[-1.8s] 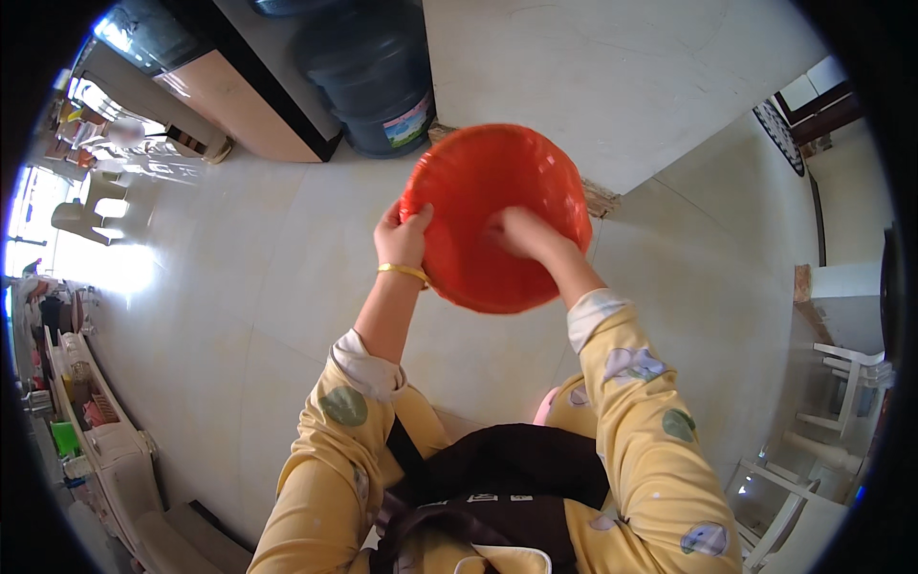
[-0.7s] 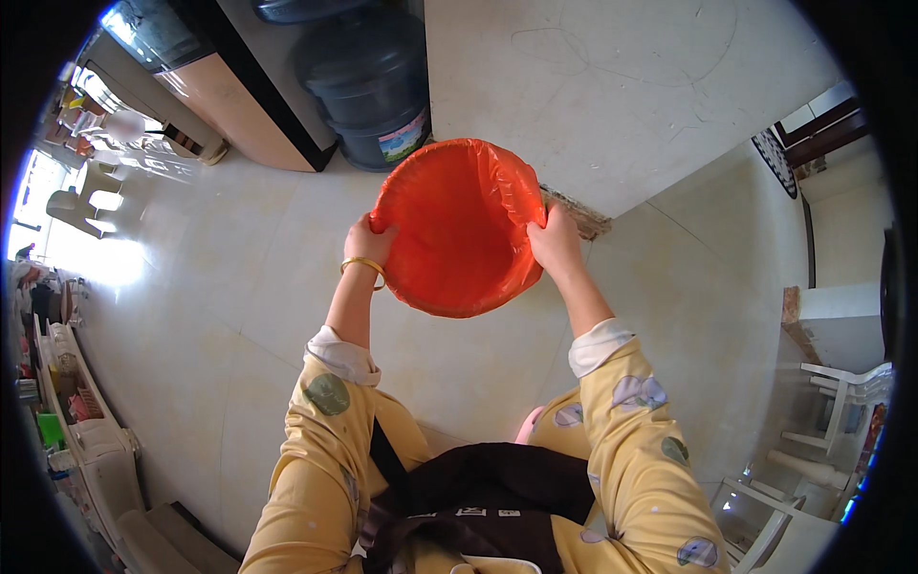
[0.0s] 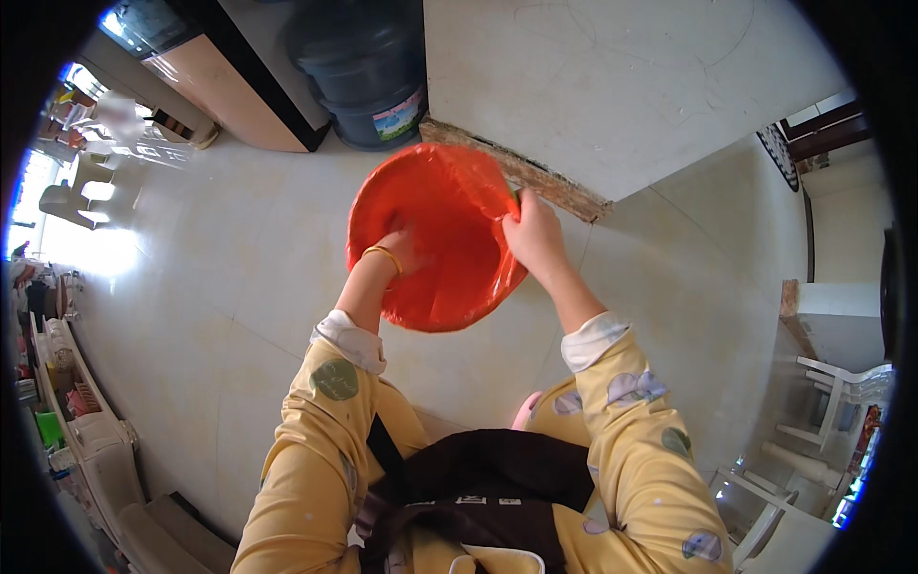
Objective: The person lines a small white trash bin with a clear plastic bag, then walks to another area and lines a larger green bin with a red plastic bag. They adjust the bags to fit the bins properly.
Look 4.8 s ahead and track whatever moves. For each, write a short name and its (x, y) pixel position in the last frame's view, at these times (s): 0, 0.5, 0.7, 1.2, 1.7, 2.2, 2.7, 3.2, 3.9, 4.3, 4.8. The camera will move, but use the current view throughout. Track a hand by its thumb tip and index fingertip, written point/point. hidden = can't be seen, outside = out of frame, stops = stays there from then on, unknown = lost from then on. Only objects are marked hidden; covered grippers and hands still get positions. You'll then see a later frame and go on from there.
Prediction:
white cartoon trash bin lined with red plastic bag: (438, 237) (490, 180) (496, 176) (491, 179) (485, 187) (487, 187) (485, 187) (489, 183) (489, 182) (490, 195) (483, 196)
left hand: (429, 256)/(413, 220) (476, 240)/(475, 218) (472, 242)/(475, 222) (473, 246)/(476, 231) (484, 262)/(484, 256) (483, 263)/(483, 257) (475, 262)/(477, 256) (486, 258)/(487, 242) (484, 253)/(483, 234) (482, 271)/(475, 262) (476, 278)/(469, 268)
right hand: (510, 211)/(519, 205) (559, 193)/(563, 191) (554, 194)/(560, 195) (545, 199)/(560, 197) (496, 195)/(493, 171) (519, 196)/(514, 187) (501, 220)/(497, 211) (553, 172)/(567, 145) (551, 185)/(555, 165) (555, 199)/(568, 179) (507, 161)/(503, 147)

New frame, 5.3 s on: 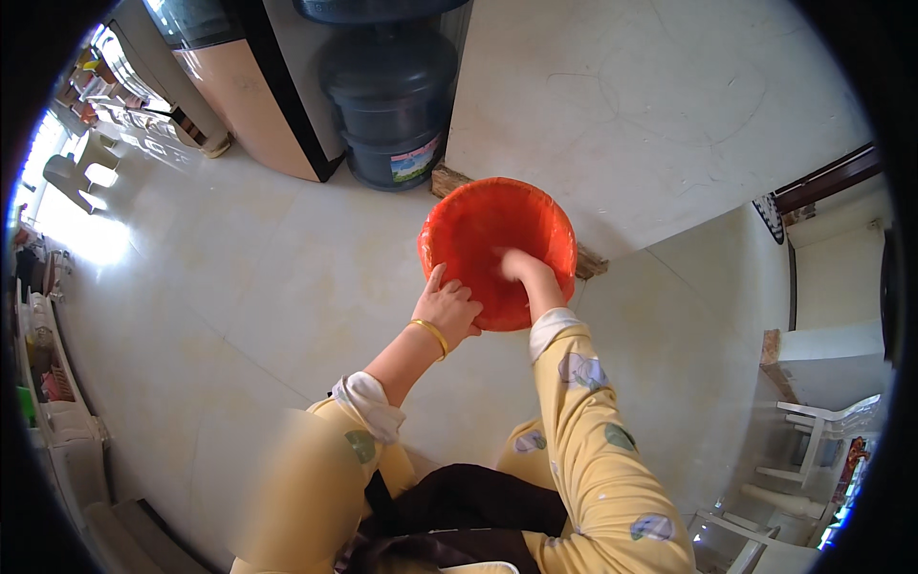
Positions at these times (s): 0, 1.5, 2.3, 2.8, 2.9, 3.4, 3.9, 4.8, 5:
white cartoon trash bin lined with red plastic bag: (496, 253) (502, 245) (499, 243) (497, 241) (498, 240) (497, 240) (497, 247) (515, 273) (512, 272)
left hand: (475, 332)/(473, 313) (499, 329)/(495, 308) (491, 317)/(479, 294) (486, 317)/(470, 295) (487, 316)/(470, 294) (479, 317)/(468, 296) (497, 331)/(485, 313) (477, 270)/(461, 273) (470, 277)/(457, 275)
right hand: (504, 265)/(491, 248) (526, 293)/(522, 289) (556, 217)/(571, 203) (559, 242)/(561, 232) (558, 242)/(562, 234) (552, 245)/(560, 239) (550, 242)/(559, 230) (565, 253)/(568, 236) (556, 248)/(560, 231)

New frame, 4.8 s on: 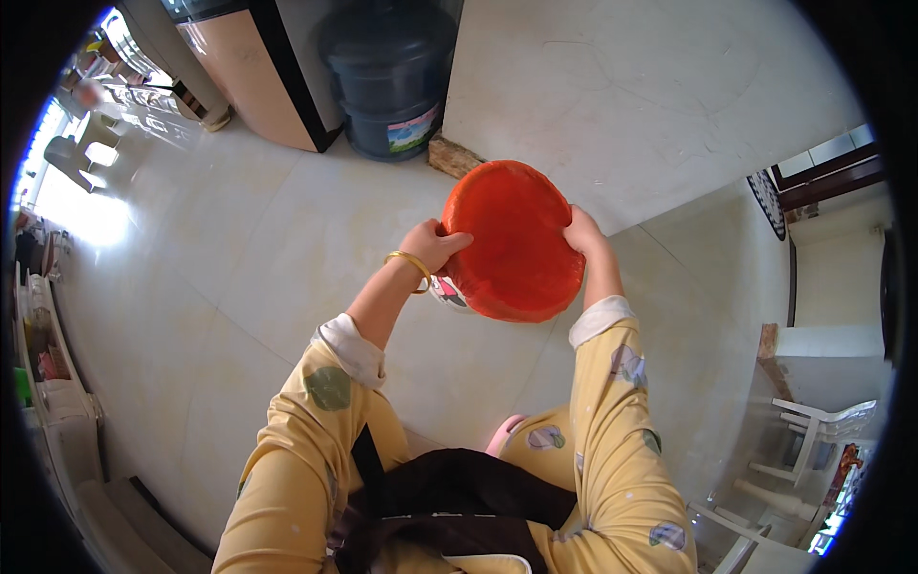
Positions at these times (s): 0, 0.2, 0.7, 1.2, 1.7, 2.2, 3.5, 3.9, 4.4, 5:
white cartoon trash bin lined with red plastic bag: (508, 243) (504, 241) (508, 234) (515, 263) (516, 255) (521, 257) (497, 226) (469, 215) (472, 215) (491, 239)
left hand: (468, 235)/(452, 239) (459, 241)/(447, 240) (452, 244)/(445, 237) (486, 261)/(467, 259) (480, 236)/(462, 246) (482, 234)/(468, 243) (440, 211)/(429, 218) (412, 195)/(406, 210) (419, 197)/(415, 213) (456, 206)/(462, 229)
right hand: (559, 227)/(563, 210) (551, 221)/(555, 204) (507, 245)/(502, 221) (475, 242)/(460, 235) (468, 258)/(456, 255) (464, 254)/(455, 256) (473, 269)/(466, 269) (510, 237)/(524, 241) (540, 232)/(536, 231) (555, 244)/(548, 244)

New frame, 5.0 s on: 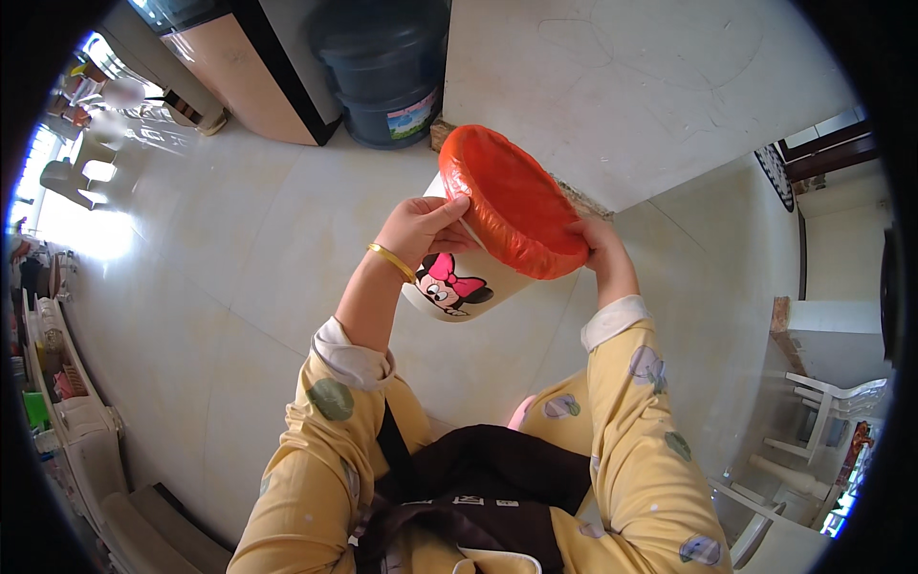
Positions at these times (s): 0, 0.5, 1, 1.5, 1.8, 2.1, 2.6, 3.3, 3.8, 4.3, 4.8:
white cartoon trash bin lined with red plastic bag: (498, 221) (498, 240) (514, 244) (514, 248) (499, 250) (492, 265) (482, 274) (491, 244) (479, 251) (476, 248) (484, 248)
left hand: (460, 192)/(467, 214) (430, 171)/(434, 202) (427, 170)/(447, 203) (458, 205)/(444, 201) (433, 224)/(419, 206) (445, 211)/(448, 172) (438, 212)/(433, 190) (417, 218)/(410, 202) (427, 218)/(406, 200) (397, 222)/(391, 204) (419, 216)/(424, 189)
right hand: (562, 222)/(556, 222) (561, 224)/(554, 223) (575, 230)/(569, 205) (574, 225)/(566, 197) (559, 223)/(551, 194) (547, 231)/(535, 199) (538, 234)/(520, 203) (546, 226)/(562, 194) (548, 227)/(558, 197) (542, 221)/(553, 220) (546, 224)/(551, 221)

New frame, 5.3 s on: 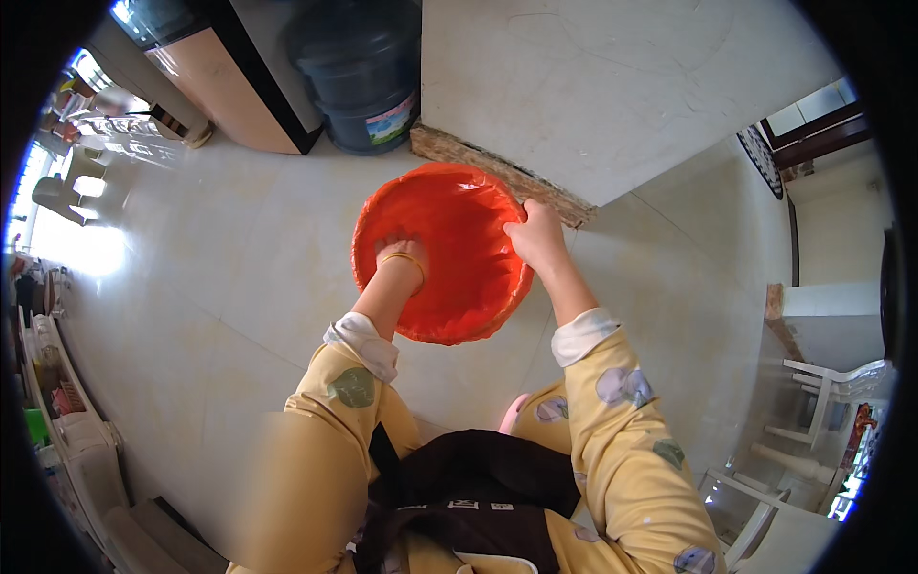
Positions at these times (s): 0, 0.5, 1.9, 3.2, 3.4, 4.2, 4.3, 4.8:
white cartoon trash bin lined with red plastic bag: (443, 254) (412, 264) (502, 199) stops
left hand: (408, 276)/(410, 240) (478, 230)/(499, 253) (435, 202)/(428, 190) (432, 201)/(422, 195) (414, 187)/(407, 188) (370, 167)/(370, 171) stops
right hand: (507, 224)/(518, 223) (483, 228)/(491, 229) (557, 213)/(560, 210) (561, 208)/(562, 215) (572, 202)/(577, 209) (584, 170)/(587, 181) (582, 170)/(584, 180) (557, 168)/(553, 172)

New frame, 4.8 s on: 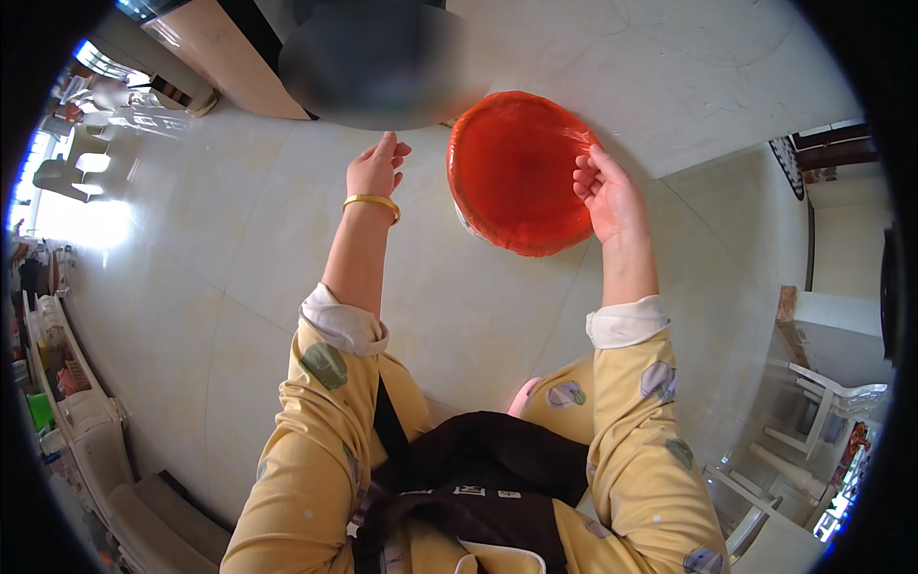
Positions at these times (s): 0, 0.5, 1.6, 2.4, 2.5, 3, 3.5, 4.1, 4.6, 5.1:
left hand: (395, 135)/(396, 139) (396, 134)/(398, 136) (386, 151)/(390, 152) (410, 143)/(413, 143) (406, 144)/(408, 145) (362, 136)/(369, 137) stops
right hand: (595, 148)/(590, 152) (516, 184)/(512, 181) (427, 285)/(430, 286) (546, 181)/(551, 181) (559, 185)/(559, 181) (442, 224)/(436, 216) (420, 284)/(409, 260) (413, 290)/(400, 265) (411, 292)/(404, 279) (423, 223)/(430, 220)

